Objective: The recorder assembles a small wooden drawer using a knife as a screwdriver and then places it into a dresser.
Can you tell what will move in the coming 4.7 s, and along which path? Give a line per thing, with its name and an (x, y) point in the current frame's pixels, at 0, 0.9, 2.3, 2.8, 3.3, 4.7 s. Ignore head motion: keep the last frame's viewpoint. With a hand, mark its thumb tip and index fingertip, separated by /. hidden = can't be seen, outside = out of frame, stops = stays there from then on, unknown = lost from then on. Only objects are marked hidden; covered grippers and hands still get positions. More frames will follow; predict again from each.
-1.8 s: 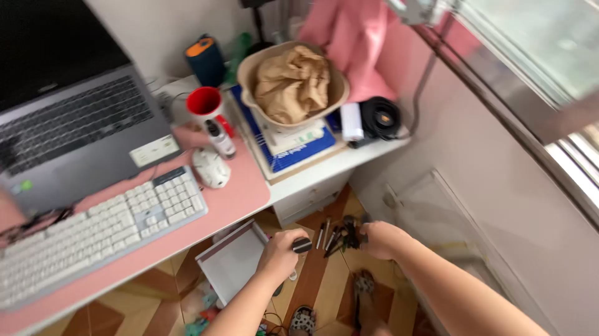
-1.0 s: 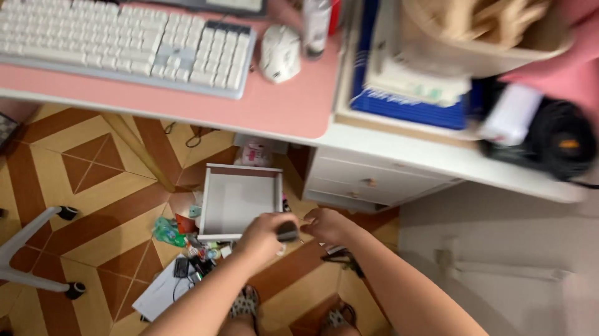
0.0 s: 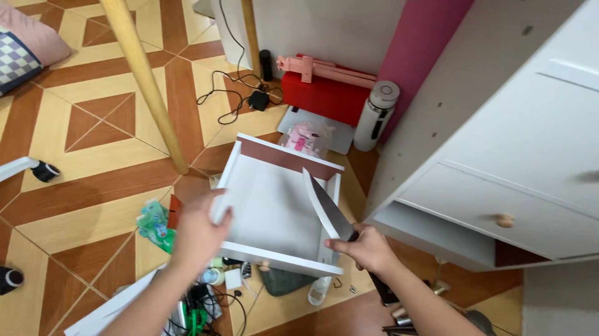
white and brown wooden drawer: (278, 205) (275, 207) (267, 195) (252, 172) (291, 197) (310, 258)
kitchen knife with dark handle: (344, 231) (377, 270) (364, 298) (364, 298) hidden hidden
left hand: (231, 210)/(223, 191) (212, 226)/(219, 233) (189, 209)/(206, 221) (120, 210)/(162, 205) (127, 267)/(146, 241) (149, 315)/(167, 239)
right hand: (327, 245)/(345, 245) (371, 293)/(387, 280) (330, 226)/(340, 233) (353, 209)/(352, 213) (395, 243)/(396, 239) outside

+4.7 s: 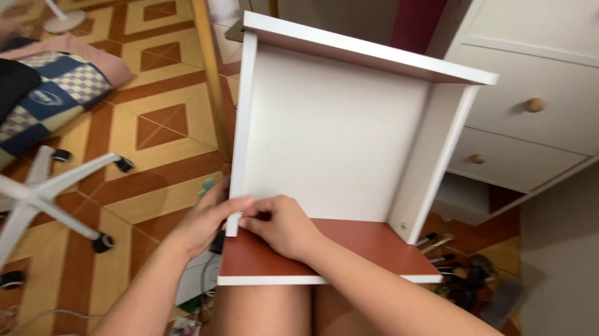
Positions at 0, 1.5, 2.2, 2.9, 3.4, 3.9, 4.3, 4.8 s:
white and brown wooden drawer: (339, 154) (324, 147) (334, 151) (328, 154) stops
left hand: (249, 198)/(243, 173) (287, 160)/(262, 154) (249, 177)/(244, 148) (244, 172)/(243, 147) (245, 174)/(242, 147) (246, 175)/(240, 146) (245, 176)/(241, 146) (247, 174)/(238, 150)
right hand: (244, 222)/(246, 220) (277, 218)/(270, 224) (250, 226)/(245, 226) (242, 226)/(248, 226) (251, 226)/(248, 218) (247, 224)/(245, 216) (242, 226)/(241, 221) (242, 224)/(240, 222)

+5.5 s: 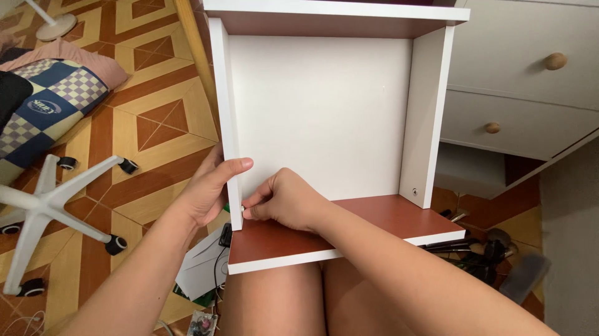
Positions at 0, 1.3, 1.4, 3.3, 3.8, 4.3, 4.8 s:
white and brown wooden drawer: (329, 135) (329, 136) (328, 135) hidden (272, 142) (316, 146) (314, 138)
kitchen knife with dark handle: hidden hidden hidden (384, 213) (507, 180) (362, 193) (339, 204)
small metal cam lock screw: (243, 209) hidden hidden hidden (201, 211) (230, 215) (229, 208)
right hand: (249, 216)/(246, 210) (252, 215)/(249, 213) (256, 218)/(246, 215) (393, 238)/(406, 235) (514, 224)/(529, 239) (413, 206)/(439, 187) (383, 215)/(407, 198)

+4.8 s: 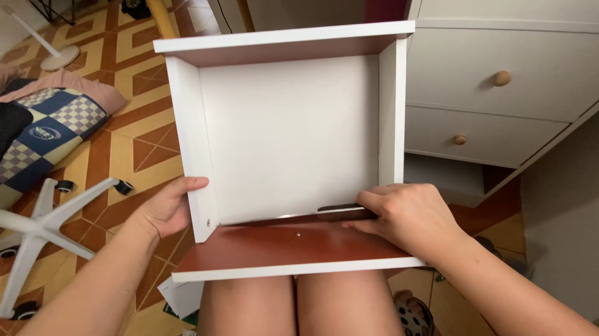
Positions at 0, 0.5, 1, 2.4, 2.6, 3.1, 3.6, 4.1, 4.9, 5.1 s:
white and brown wooden drawer: (292, 154) (300, 152) (304, 150) (313, 158) (315, 157) (311, 158) (310, 156) stops
kitchen knife with dark handle: (309, 217) (315, 217) (320, 218) (319, 223) (320, 224) (317, 225) (311, 218) (310, 229) (311, 221) (311, 205)
small metal cam lock screw: (209, 222) (213, 213) (217, 220) (220, 223) (221, 223) (219, 226) (218, 222) stops
left hand: (205, 179)/(226, 172) (221, 144)/(228, 149) (219, 166)/(229, 155) (225, 172)/(229, 155) (225, 173)/(231, 156) (225, 173)/(231, 155) (222, 173)/(226, 153) (221, 173)/(227, 155) (223, 171)/(235, 160) (224, 172)/(230, 152)
right hand: (350, 226)/(373, 210) (354, 230)/(381, 217) (366, 230)/(384, 215) (366, 234)/(378, 209) (368, 233)/(379, 209) (364, 236)/(377, 212) (360, 218)/(360, 193) (355, 245)/(352, 233) (361, 242)/(361, 214) (368, 219)/(358, 194)

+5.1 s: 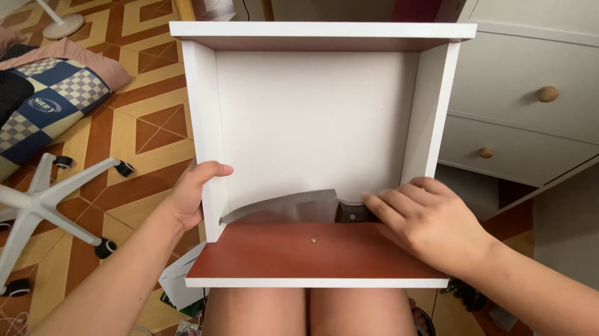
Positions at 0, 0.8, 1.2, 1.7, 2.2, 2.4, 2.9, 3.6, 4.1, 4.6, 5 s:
kitchen knife with dark handle: (318, 209) (318, 219) (321, 218) (326, 216) (327, 218) (324, 219) (325, 220) (325, 222) (324, 222) (323, 224) (322, 235)
left hand: (226, 168)/(233, 146) (228, 164)/(243, 154) (231, 164)/(246, 153) (234, 166)/(237, 146) (228, 167)/(235, 144) (224, 168)/(236, 151) (225, 167)/(240, 154) (228, 168)/(242, 151) (228, 167)/(241, 151) (229, 167)/(245, 154) (230, 168)/(244, 149)
right hand: (379, 228)/(371, 201) (355, 246)/(380, 227) (354, 244)/(391, 223) (368, 240)/(397, 220) (366, 242)/(397, 225) (362, 246)/(399, 227) (362, 246)/(394, 226) (360, 248)/(394, 231) (360, 248)/(395, 233) (354, 250)/(389, 234) (345, 260)/(383, 265)

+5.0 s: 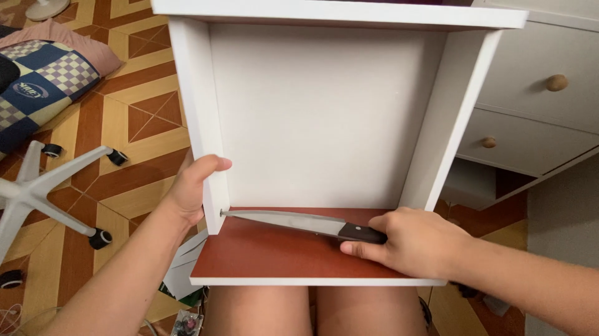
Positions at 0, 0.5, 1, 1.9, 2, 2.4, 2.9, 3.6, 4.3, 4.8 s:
white and brown wooden drawer: (323, 140) (320, 143) (325, 143) (318, 144) (320, 143) (316, 142) (323, 144) (136, 169) (137, 217) (157, 209)
kitchen knife with dark handle: (320, 226) (325, 219) (330, 219) (324, 221) (324, 221) (319, 225) (350, 202) (325, 120) hidden hidden
left hand: (225, 158)/(239, 139) (227, 158)/(243, 144) (228, 161)/(235, 134) (222, 160)/(241, 142) (222, 159)/(242, 145) (223, 159)/(242, 146) (228, 155)/(242, 142) (82, 197)/(101, 189) (90, 274)/(93, 273) (114, 251)/(122, 261)
right hand: (345, 251)/(382, 256) (350, 240)/(385, 225) (353, 244)/(383, 237) (342, 242)/(377, 236) (339, 241)/(379, 245) (332, 237)/(368, 256) (376, 232)/(420, 220) (347, 151)/(380, 157) (238, 252)/(246, 245) (236, 226)/(234, 229)

